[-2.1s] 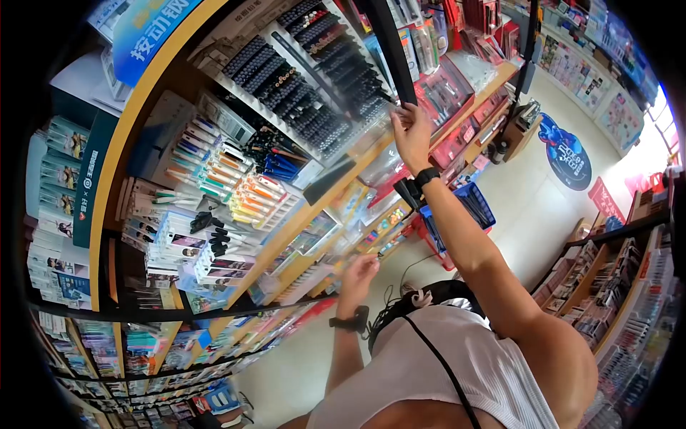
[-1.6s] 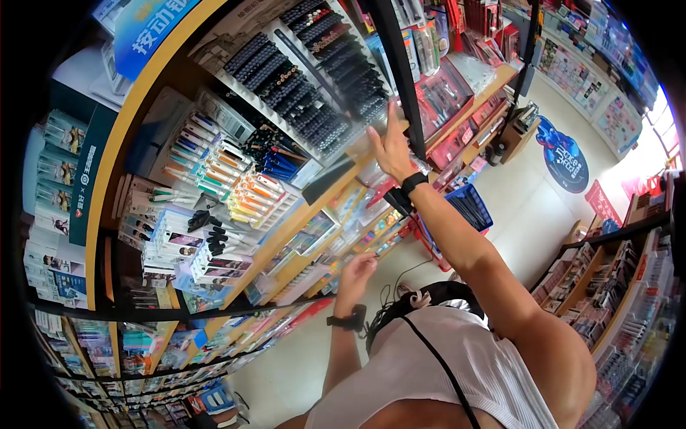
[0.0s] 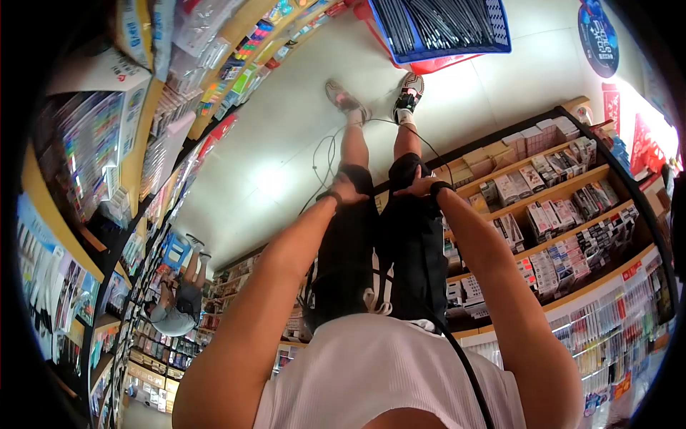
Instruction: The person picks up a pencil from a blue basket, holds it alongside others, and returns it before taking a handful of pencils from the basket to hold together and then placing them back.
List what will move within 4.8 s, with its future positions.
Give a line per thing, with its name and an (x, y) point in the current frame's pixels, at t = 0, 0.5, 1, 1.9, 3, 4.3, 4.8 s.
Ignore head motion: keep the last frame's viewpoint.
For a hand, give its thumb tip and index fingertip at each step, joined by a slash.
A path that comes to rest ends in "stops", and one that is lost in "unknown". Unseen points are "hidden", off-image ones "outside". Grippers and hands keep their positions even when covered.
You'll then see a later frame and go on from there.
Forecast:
left hand: (370, 196)/(341, 174) (373, 180)/(341, 160) (370, 170)/(343, 155) (369, 167)/(345, 157) (419, 28)/(419, 25) (440, 18)/(434, 19) (434, 22)/(428, 22)
right hand: (392, 192)/(418, 163) (388, 183)/(417, 163) (386, 182)/(420, 160) (387, 182)/(420, 161) (395, 167)/(422, 164) (408, 159)/(432, 156) (409, 162)/(433, 155)

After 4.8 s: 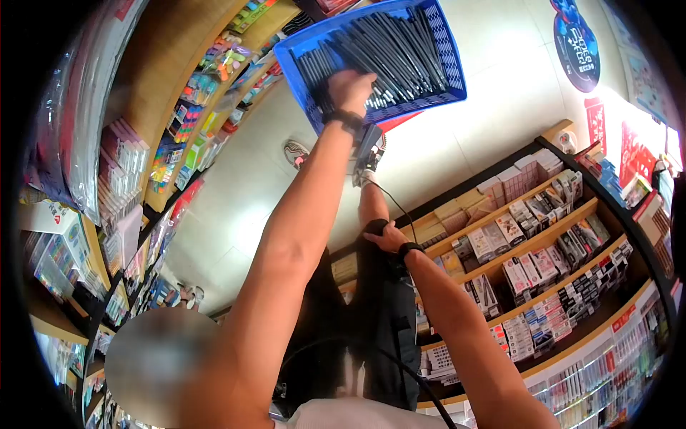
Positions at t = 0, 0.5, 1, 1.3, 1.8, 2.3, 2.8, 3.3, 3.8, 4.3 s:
bunch of black pencils: hidden hidden (354, 77) (342, 92) (155, 366) outside outside outside outside outside
left hand: (372, 74)/(365, 76) (372, 74)/(368, 72) (367, 72)/(369, 74) (354, 88)/(355, 88) (199, 388)/(207, 387) outside outside outside outside outside
right hand: (362, 237)/(391, 222) (359, 234)/(390, 226) (353, 232)/(385, 224) (357, 222)/(393, 214) (406, 206)/(421, 188) unknown

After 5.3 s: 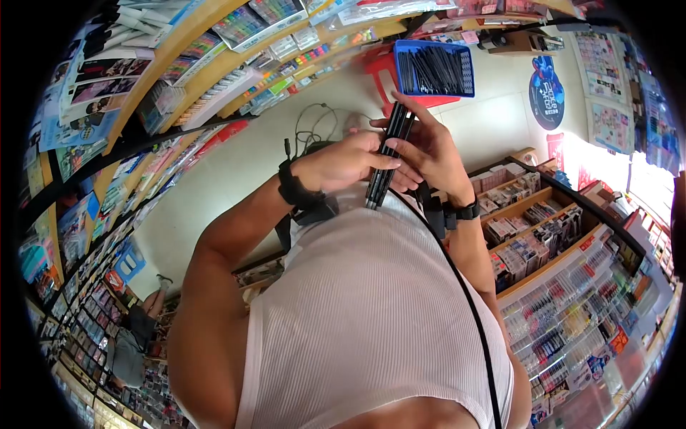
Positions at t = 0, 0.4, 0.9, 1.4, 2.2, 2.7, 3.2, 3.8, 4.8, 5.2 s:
bunch of black pencils: (388, 156) (365, 70) (350, 46) hidden hidden (351, 38) (251, 33) (236, 49) (233, 47) (231, 55)
black pencil: hidden hidden hidden hidden hidden hidden (440, 12) outside hidden hidden
left hand: (400, 158)/(416, 160) (375, 59)/(395, 51) (353, 30)/(370, 18) unknown
right hand: (395, 136)/(398, 91) (409, 110)/(397, 103) (409, 99)/(399, 98) (411, 94)/(404, 90) (417, 91)/(411, 83) (426, 91)/(418, 90) (508, 68)/(496, 77) outside outside unknown

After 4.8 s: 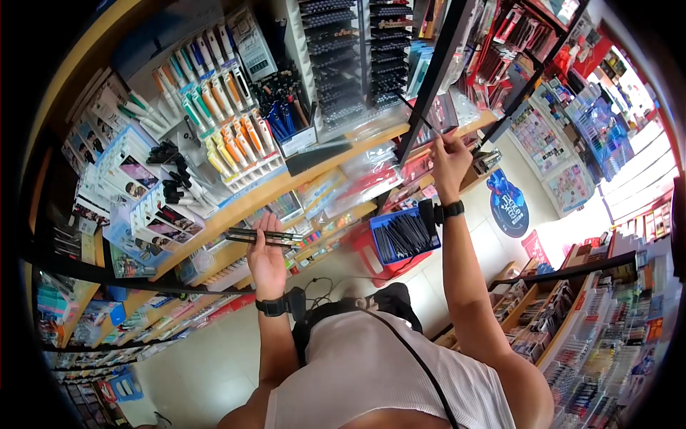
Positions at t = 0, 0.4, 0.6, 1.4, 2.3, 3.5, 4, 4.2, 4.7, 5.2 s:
bunch of black pencils: (264, 237) (262, 243) (267, 245) (306, 216) (318, 222) (371, 150) (366, 146) (367, 148) (370, 143) (372, 148)
black pencil: (419, 115) (408, 96) hidden hidden hidden hidden hidden hidden hidden hidden
left hand: (256, 227)/(260, 215) (255, 232)/(258, 218) (260, 235)/(262, 222) (300, 204)/(305, 193) (311, 211)/(317, 202) (354, 204)/(358, 193) (338, 210)/(342, 201) (340, 210)/(344, 202) (342, 210)/(346, 205) (343, 206)/(351, 200)
right hand: (436, 133)/(435, 137) (414, 97)/(413, 99) (406, 93)/(405, 94) (359, 228)/(353, 214) (352, 235)/(351, 229) (391, 176)/(385, 177) (386, 170)/(379, 171) (386, 170)/(379, 172) (394, 161)/(386, 164) (397, 172)/(389, 172)

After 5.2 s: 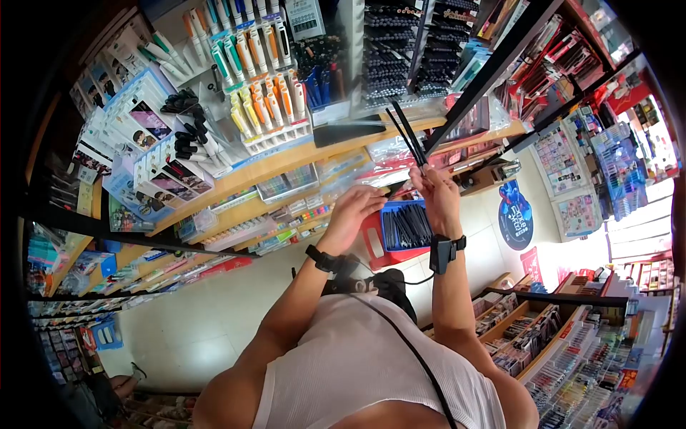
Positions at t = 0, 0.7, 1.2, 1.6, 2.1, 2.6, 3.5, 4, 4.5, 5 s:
bunch of black pencils: (408, 136) (408, 136) (404, 125) (400, 113) (394, 105) hidden hidden hidden hidden hidden
left hand: (368, 190)/(376, 185) (410, 157)/(413, 148) (406, 141)/(416, 135) (399, 137)/(407, 131) (372, 164)/(381, 155) (365, 180)/(376, 174) (387, 299)/(403, 305) (412, 322)/(413, 324) (420, 346)/(419, 348) (403, 350)/(401, 352)
right hand: (429, 166)/(420, 164) (424, 166)/(413, 166) (422, 151)/(411, 153) (409, 124)/(401, 125) (408, 105)/(398, 116) (401, 102)/(388, 111) (415, 333)/(413, 330) (433, 341)/(433, 338) (428, 375)/(427, 372) (392, 390)/(397, 389)

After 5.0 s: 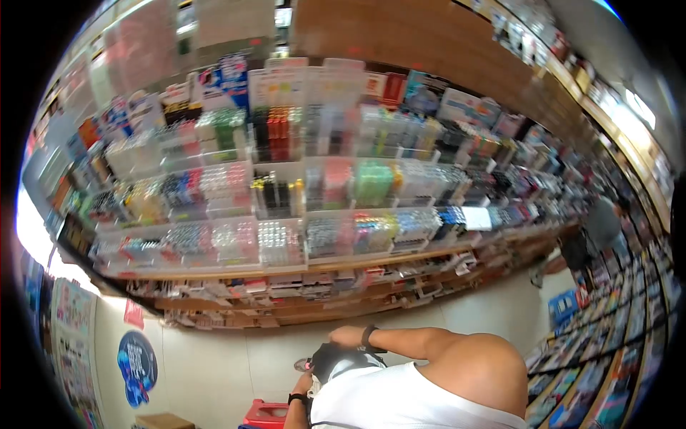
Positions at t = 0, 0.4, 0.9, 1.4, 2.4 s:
left hand: (314, 372)/(314, 365) (316, 365)/(318, 359) (317, 368)/(316, 358) (310, 369)/(310, 363) (242, 422)/outside
right hand: (339, 343)/(332, 340) (352, 343)/(349, 339) (343, 341)/(338, 337) (329, 334)/(323, 335) outside

